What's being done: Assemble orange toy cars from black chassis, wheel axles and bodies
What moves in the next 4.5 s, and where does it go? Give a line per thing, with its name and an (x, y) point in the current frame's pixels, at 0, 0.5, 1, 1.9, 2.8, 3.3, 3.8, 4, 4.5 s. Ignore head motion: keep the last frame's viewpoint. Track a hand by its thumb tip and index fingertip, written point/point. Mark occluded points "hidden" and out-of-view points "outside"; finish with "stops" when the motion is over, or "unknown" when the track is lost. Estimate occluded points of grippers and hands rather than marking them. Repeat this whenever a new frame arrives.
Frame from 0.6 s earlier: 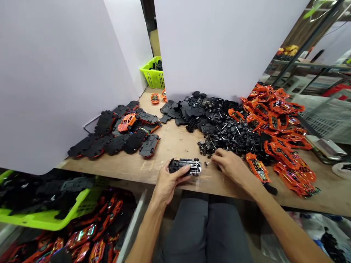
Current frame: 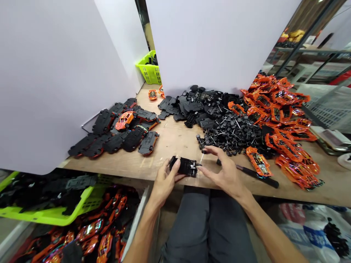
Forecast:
black toy car chassis: (183, 167) (199, 171) (201, 172) (195, 173) (200, 178) (201, 173) (202, 169) (209, 173) (210, 171)
orange toy car body: (258, 161) (258, 161) (267, 169) (233, 173) (205, 175) (197, 174) (202, 173) (210, 176) (214, 177)
metal axle with black wheels: (194, 168) (210, 173) (211, 174) (205, 173) hidden hidden hidden hidden hidden
left hand: (180, 160)/(179, 159) (198, 167)/(193, 162) (201, 168)/(192, 167) (187, 162)/(186, 168) (188, 159)/(193, 169) (197, 170)/(190, 171) (199, 173)/(191, 167) (209, 182)/(208, 173) (217, 188)/(212, 179)
right hand: (198, 166)/(202, 149) (204, 180)/(207, 155) (272, 164)/(271, 157) (232, 182)/(232, 164) (204, 185)/(202, 165) (199, 187)/(197, 169) (209, 182)/(209, 160) (219, 180)/(218, 171) (216, 177)/(216, 172)

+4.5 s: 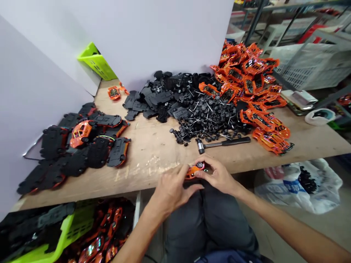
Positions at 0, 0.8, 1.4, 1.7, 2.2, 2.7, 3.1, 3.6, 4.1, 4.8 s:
small hammer with black grip: (223, 143) (223, 143) (223, 143) (223, 143) (217, 150) (216, 165) (213, 157) (220, 161) (215, 151) (215, 151)
black toy car chassis: (188, 168) (188, 165) (196, 179) (199, 186) (187, 188) (186, 190) (186, 186) (187, 187) (186, 181) (189, 176)
orange toy car body: (194, 172) (188, 171) (191, 175) (194, 186) (185, 199) (181, 201) (183, 197) (185, 198) (185, 179) (190, 172)
left hand: (198, 181)/(194, 174) (190, 170)/(187, 164) (196, 183)/(194, 171) (195, 194)/(193, 183) (187, 193)/(195, 183) (185, 193)/(194, 183) (185, 193)/(193, 182) (186, 192)/(191, 180) (192, 185)/(182, 172) (200, 180)/(197, 168)
right hand: (195, 172)/(195, 167) (198, 171)/(194, 165) (197, 172)/(193, 169) (206, 161)/(203, 157) (212, 154)/(208, 153) (213, 169)/(194, 167) (211, 160)/(196, 156) (216, 165)/(202, 161) (201, 185)/(202, 164) (202, 170)/(199, 166)

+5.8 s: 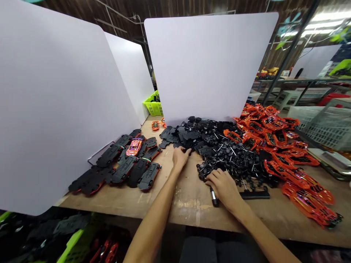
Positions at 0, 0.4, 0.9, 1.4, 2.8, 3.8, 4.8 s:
black toy car chassis: (185, 148) (168, 146) (196, 200) (197, 207) (193, 212) hidden (215, 210)
orange toy car body: hidden hidden hidden (293, 184) (283, 212) (189, 209) (215, 216)
metal axle with black wheels: hidden (203, 175) (205, 189) (209, 207) (205, 213) hidden hidden
left hand: (190, 148)/(186, 150) (175, 147)/(170, 145) (188, 196)/(183, 197) (194, 204)/(185, 203) (193, 207)/(181, 208) (190, 204)/(180, 208) (221, 226)/(216, 215)
right hand: (208, 178)/(207, 181) (205, 172)/(206, 175) (199, 198)/(201, 197) (269, 181)/(272, 171) (280, 218)/(294, 208) (192, 227)/(187, 201) (221, 215)/(219, 209)

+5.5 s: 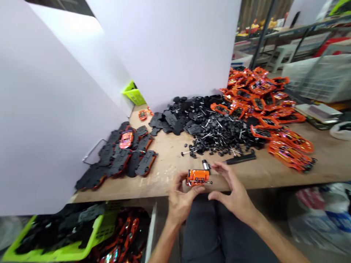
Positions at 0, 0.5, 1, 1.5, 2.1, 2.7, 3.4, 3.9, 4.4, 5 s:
small hammer with black grip: (229, 161) (229, 161) (229, 161) (231, 166) (228, 172) (225, 169) (232, 164) stops
black toy car chassis: (200, 180) (197, 180) (198, 190) (198, 201) (195, 198) (196, 197) (197, 186) (203, 182) (124, 145) hidden
orange toy car body: (198, 177) (197, 185) (206, 184) (197, 208) (195, 205) (196, 204) (196, 180) (203, 178) (121, 142) hidden
left hand: (203, 185)/(193, 176) (195, 183)/(197, 184) (208, 201)/(204, 181) (199, 202)/(208, 198) (195, 199)/(203, 193) (196, 198)/(203, 191) (202, 187)/(197, 177) (206, 183)/(205, 174) (129, 148)/(126, 146) (182, 142)/(178, 137)
right hand: (204, 193)/(212, 166) (207, 182)/(201, 178) (205, 185)/(203, 180) (221, 167)/(221, 167) (223, 179)/(207, 175) (222, 174)/(207, 170) (209, 189)/(210, 178) (216, 178)/(210, 174) (238, 171)/(237, 163) (287, 149)/(290, 144)

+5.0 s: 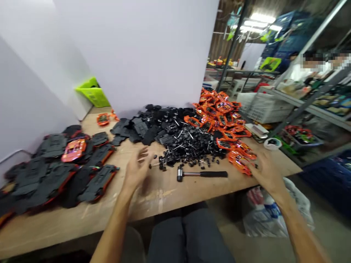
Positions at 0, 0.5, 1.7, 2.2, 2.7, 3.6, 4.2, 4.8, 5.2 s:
black toy car chassis: hidden (137, 124) hidden (147, 195) (157, 199) (154, 200) hidden hidden (168, 193)
orange toy car body: hidden hidden hidden hidden hidden (157, 194) (153, 200) (153, 200) (168, 197)
metal axle with black wheels: hidden hidden (155, 146) (158, 189) (169, 194) hidden hidden hidden hidden
left hand: (154, 154)/(150, 148) (146, 125)/(132, 125) unknown

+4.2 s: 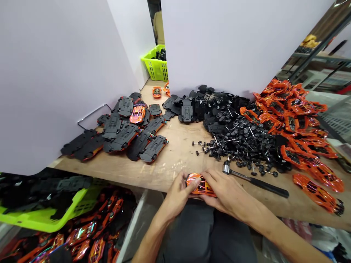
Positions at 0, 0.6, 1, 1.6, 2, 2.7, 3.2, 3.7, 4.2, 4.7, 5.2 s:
small hammer with black grip: (254, 181) (254, 181) (254, 181) (254, 181) (254, 181) (254, 181) (254, 181) (259, 181) (259, 196) (262, 203) (261, 200)
black toy car chassis: hidden hidden (218, 185) (221, 186) (223, 186) (222, 185) (220, 199) (217, 215) (213, 212) stops
orange toy car body: (201, 185) (200, 185) (218, 190) (227, 189) (221, 190) (222, 190) (238, 200) (217, 224) (212, 220) stops
left hand: (201, 179)/(192, 181) (201, 181)/(192, 179) (219, 197)/(215, 188) (227, 199)/(221, 191) (230, 197)/(221, 182) (224, 190)/(219, 188) (237, 219)/(232, 201) (218, 214)/(227, 215) (214, 211)/(224, 208) (213, 209)/(222, 205) (215, 208)/(224, 206)
right hand: (204, 194)/(199, 180) (201, 200)/(202, 171) (226, 198)/(225, 184) (226, 193)/(226, 183) (232, 197)/(238, 180) (226, 192)/(227, 187) (235, 198)/(233, 188) (250, 179)/(246, 176) (253, 200)/(237, 188) (253, 202)/(236, 192) (255, 199)/(239, 188)

